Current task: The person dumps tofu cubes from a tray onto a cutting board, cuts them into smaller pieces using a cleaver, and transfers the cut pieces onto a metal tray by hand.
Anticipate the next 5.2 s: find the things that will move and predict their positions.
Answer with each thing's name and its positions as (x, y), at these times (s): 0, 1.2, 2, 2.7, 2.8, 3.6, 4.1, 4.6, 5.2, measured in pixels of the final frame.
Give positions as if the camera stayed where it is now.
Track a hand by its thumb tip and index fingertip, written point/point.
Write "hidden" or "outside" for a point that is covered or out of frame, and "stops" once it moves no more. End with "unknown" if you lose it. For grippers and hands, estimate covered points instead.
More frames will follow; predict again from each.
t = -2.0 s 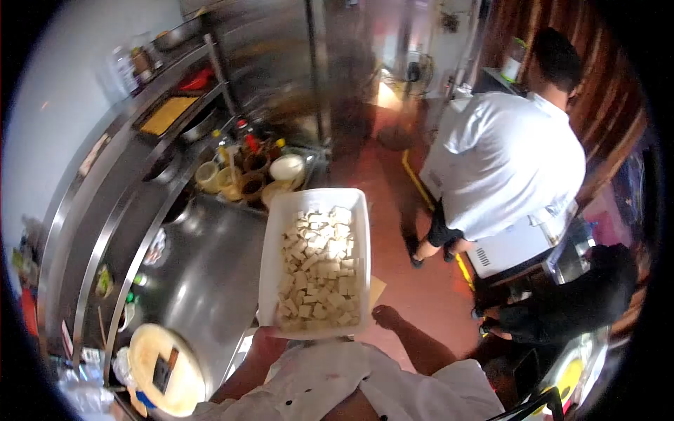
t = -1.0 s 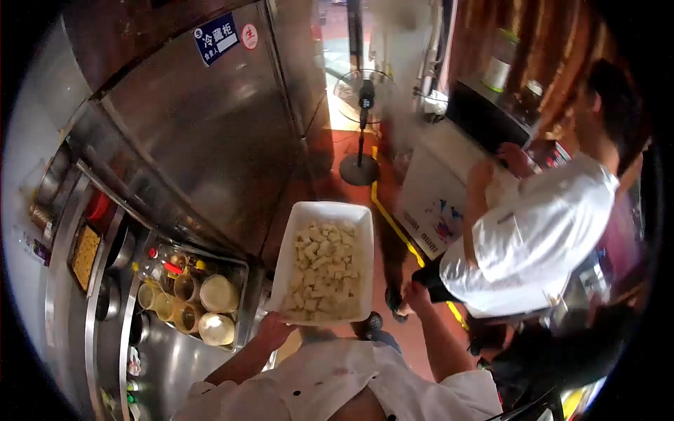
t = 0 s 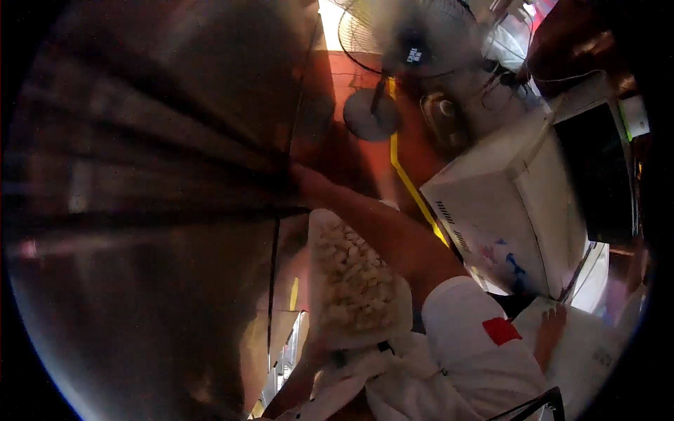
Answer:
white plastic tub of pale tofu: (356, 282) (352, 178) (345, 173) (338, 183) (337, 184) (343, 195) (356, 176) (355, 180) (363, 182)
stainless steel fridge door: (305, 111) (390, 73) (362, 107) (408, 102) stops
stacked white plastic containers: hidden hidden (250, 107) (250, 107) (250, 107) (251, 116) (267, 130) (271, 132) (305, 151)
left hand: (319, 334)/(323, 323) (352, 249)/(348, 229) (339, 238)/(338, 228) (353, 234)/(354, 225) (354, 232)/(356, 226) (363, 234)/(348, 220) (370, 225)/(352, 209) (372, 224)/(357, 206) (371, 223)/(360, 206)
right hand: (283, 185)/(276, 176) (434, 147)/(444, 133) (374, 166)/(380, 143) (367, 207)/(359, 198) (355, 189)/(347, 177) (239, 91)/(243, 85) (266, 117)/(250, 97) (249, 92)/(251, 88) (252, 177)/(249, 187)

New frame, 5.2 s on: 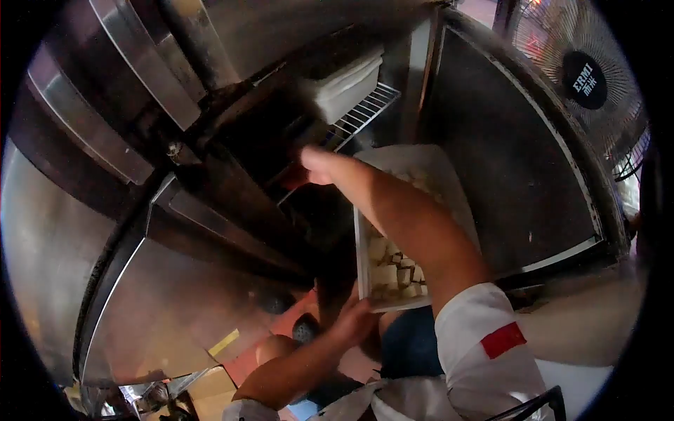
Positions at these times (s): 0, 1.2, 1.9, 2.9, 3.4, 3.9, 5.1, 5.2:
white plastic tub of pale tofu: (398, 247) (405, 235) (383, 231) (416, 228) (411, 169) (402, 180) (424, 99) (415, 115)
stainless steel fridge door: (516, 153) (516, 153) (516, 153) (521, 118) (512, 137) (509, 149) (512, 150) (518, 145)
stacked white plastic containers: (348, 86) (348, 86) (327, 99) hidden hidden hidden hidden hidden
left hand: (371, 303)/(373, 278) (373, 302)/(371, 273) (374, 305)/(370, 276) (369, 341)/(364, 310) (408, 344)/(402, 285) (466, 292)/(417, 267) (480, 256)/(394, 260) (412, 262)/(356, 255)
right hand: (283, 152)/(273, 162) (304, 78)/(294, 82) (321, 48)/(327, 44) (579, 207)/(616, 161) (626, 219)/(625, 195) (611, 234)/(610, 222) (628, 228)/(619, 214) (631, 231)/(624, 212)

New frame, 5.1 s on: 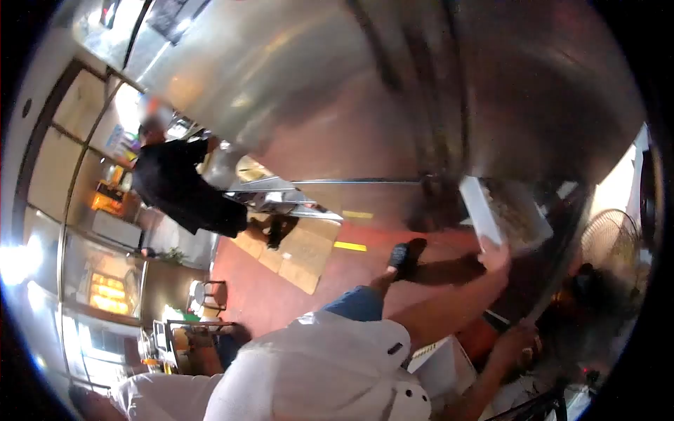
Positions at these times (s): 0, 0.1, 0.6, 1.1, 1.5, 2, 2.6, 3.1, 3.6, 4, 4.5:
white plastic tub of pale tofu: (508, 216) (507, 216) (485, 193) (479, 195) hidden hidden hidden hidden hidden hidden hidden
stainless steel fridge door: (550, 263) (553, 264) (545, 257) (540, 266) (541, 266) (529, 253) (524, 198) (524, 198) (524, 198) hidden hidden
left hand: (484, 249)/(474, 237) (476, 239)/(469, 230) (469, 203)/(462, 196) (476, 203)/(467, 197) (495, 209)/(488, 204) (410, 259)/(409, 252) (283, 316)/(283, 316) (254, 313)/(257, 313) (242, 332)/(243, 331) (250, 324)/(253, 324) (245, 314)/(247, 314)
right hand: (528, 325)/(536, 325) (526, 325)/(536, 325) (517, 324)/(530, 326) (515, 328)/(530, 329) (519, 333)/(533, 335) (504, 298)/(507, 303) (442, 229)/(443, 227) (381, 246)/(381, 250) (320, 239)/(321, 242) (369, 249)/(373, 252) (317, 237)/(319, 241)

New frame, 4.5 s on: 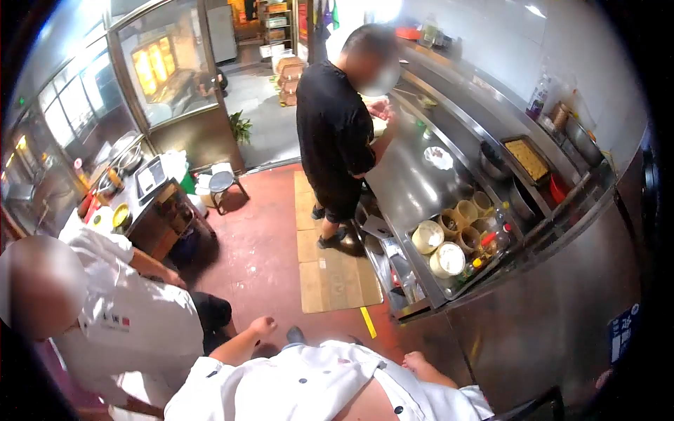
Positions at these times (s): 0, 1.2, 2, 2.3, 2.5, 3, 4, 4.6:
metal tray of yellow tofu cubes: (526, 160) (526, 160) (525, 160) (491, 146) (448, 149) (357, 122) (341, 129) (346, 127)
cleaver with wooden handle: (366, 114) (366, 114) (366, 114) (366, 114) (366, 114) (377, 124) (399, 148) (404, 154)
left hand: (274, 327)/(272, 322) (289, 235)/(289, 233) (282, 234)/(278, 234) (309, 231)/(305, 231) (331, 207)/(330, 208) (328, 123)/(333, 124) (314, 134)/(316, 133) (319, 123)/(321, 125)
right hand: (403, 355)/(401, 360) (474, 181)/(472, 184) (526, 175)/(525, 176) (485, 168)/(486, 167) (424, 164)/(426, 165) (347, 142)/(347, 147) (402, 158)/(404, 150) (401, 177)/(409, 168)

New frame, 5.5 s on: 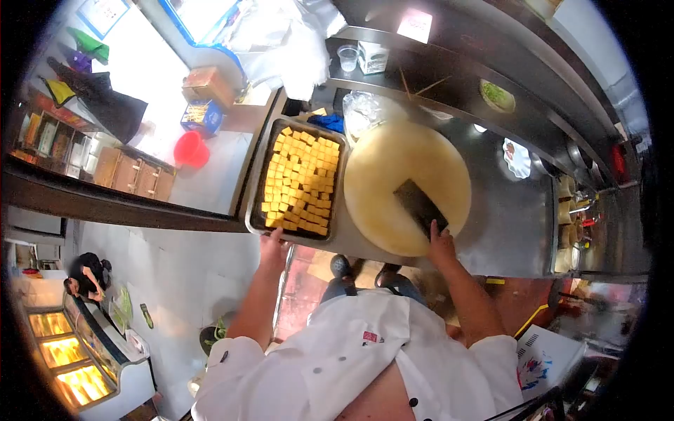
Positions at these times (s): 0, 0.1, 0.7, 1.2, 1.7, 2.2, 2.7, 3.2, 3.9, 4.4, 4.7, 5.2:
metal tray of yellow tofu cubes: (299, 181) (299, 175) (303, 171) (303, 171) (303, 171) (303, 171) (303, 171) (303, 171) (303, 169) (303, 170) (303, 175) (363, 180)
cleaver with wooden handle: (420, 206) (419, 207) (454, 185) (455, 175) (440, 175) (440, 178) (463, 176) (474, 184) (464, 188) (441, 187) (439, 173) (445, 183)
handful of yellow tofu cubes: hidden hidden hidden hidden hidden (269, 195) (276, 199) (368, 167) (424, 154) stops
left hand: (278, 227)/(277, 224) (277, 223)/(277, 220) (317, 263)/(316, 260) (301, 224)/(276, 206) (290, 216)/(272, 192) (283, 211)/(273, 194) (281, 205)/(272, 195) (378, 177)/(370, 165) (326, 218)/(316, 218) (286, 213)/(293, 210) (293, 219)/(299, 213) (373, 237)/(371, 230)
right hand: (430, 249)/(435, 220) (431, 250)/(435, 221) (456, 216)/(460, 211) (458, 201)/(462, 194) (454, 207)/(458, 206) (455, 210)/(459, 207) (463, 203)/(467, 201) (468, 214)/(470, 213) (442, 226)/(450, 215) (422, 223)/(431, 215) (419, 211)/(429, 204) (428, 219)/(435, 210)

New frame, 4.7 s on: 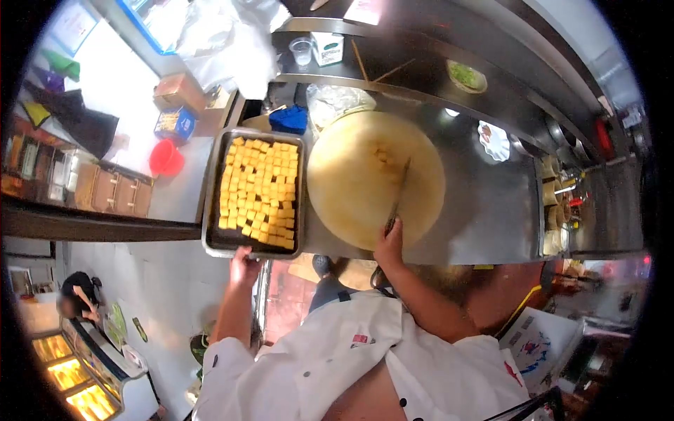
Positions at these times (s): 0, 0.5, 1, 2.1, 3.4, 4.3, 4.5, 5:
metal tray of yellow tofu cubes: (256, 193) (317, 198) (322, 198) (326, 195) (327, 186) (337, 182) stops
left hand: (248, 248)/(254, 237) (328, 266)/(327, 256) (358, 260)/(348, 252) (358, 255)/(350, 252) (368, 253)/(348, 243) (379, 249)/(365, 237) (380, 247)/(364, 235) (386, 248)/(369, 234)
right hand: (381, 226)/(393, 216) (391, 236)/(399, 223) (380, 248)/(392, 227) (382, 238)/(391, 220) stops

